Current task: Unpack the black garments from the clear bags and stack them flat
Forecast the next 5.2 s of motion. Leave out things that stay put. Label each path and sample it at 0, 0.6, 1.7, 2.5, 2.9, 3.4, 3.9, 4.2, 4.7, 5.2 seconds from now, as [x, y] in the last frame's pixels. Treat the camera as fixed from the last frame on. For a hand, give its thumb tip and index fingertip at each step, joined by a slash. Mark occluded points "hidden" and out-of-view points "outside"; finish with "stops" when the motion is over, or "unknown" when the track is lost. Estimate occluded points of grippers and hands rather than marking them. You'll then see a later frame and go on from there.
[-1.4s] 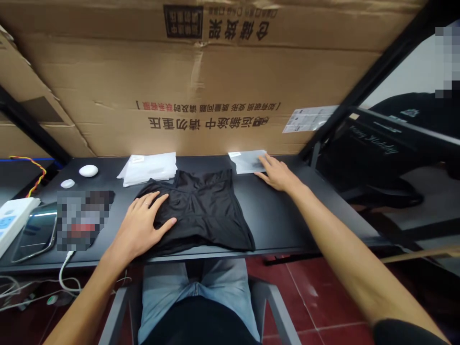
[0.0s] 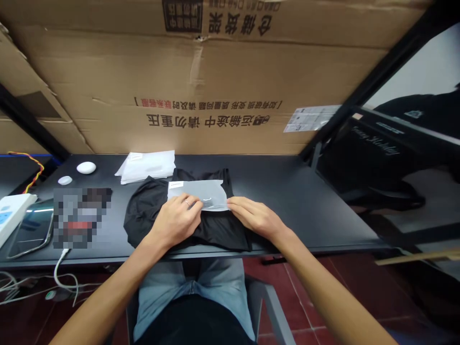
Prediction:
frosted clear plastic bag: [198, 195] [190, 197] [196, 195] [197, 193] [194, 196] [181, 170] [161, 166] [150, 164] stops
black garment: [200, 196] [192, 199] [202, 197] [200, 199] [198, 211] [196, 213] [216, 196] [217, 199] [216, 196] [199, 196]
left hand: [198, 209]/[202, 208] [225, 209]/[222, 213] [188, 210]/[189, 213] [190, 196]/[184, 192] [183, 198]/[176, 209] [160, 169]/[158, 173] unknown
right hand: [235, 210]/[226, 206] [234, 212]/[226, 213] [237, 208]/[230, 209] [203, 209]/[195, 200] [207, 204]/[201, 203] [216, 223]/[196, 221] [238, 192]/[222, 195] [238, 201]/[223, 204] [236, 204]/[234, 202] [232, 205]/[230, 206]

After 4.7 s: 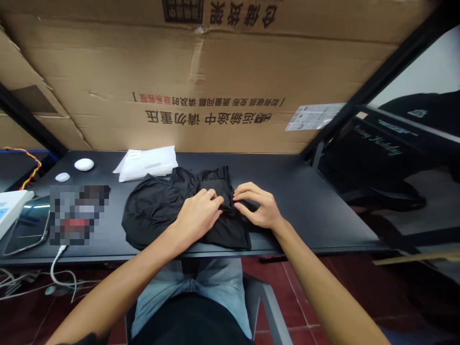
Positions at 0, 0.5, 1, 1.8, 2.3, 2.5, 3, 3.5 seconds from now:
black garment: [215, 196] [198, 195] [198, 195] [183, 196] [181, 194] [181, 216] [184, 224] [191, 207]
left hand: [219, 210]/[220, 205] [174, 203]/[169, 205] [194, 208]/[198, 193] [135, 196]/[130, 186] [130, 185]/[129, 182] [119, 218]/[115, 219] [166, 201]/[172, 192] [175, 162]/[178, 160]
right hand: [235, 203]/[233, 201] [231, 205]/[229, 206] [230, 205]/[229, 206] [228, 196]/[227, 190] [234, 190]/[233, 190] [242, 221]/[242, 226] [233, 206]/[227, 201] [232, 159]/[231, 158]

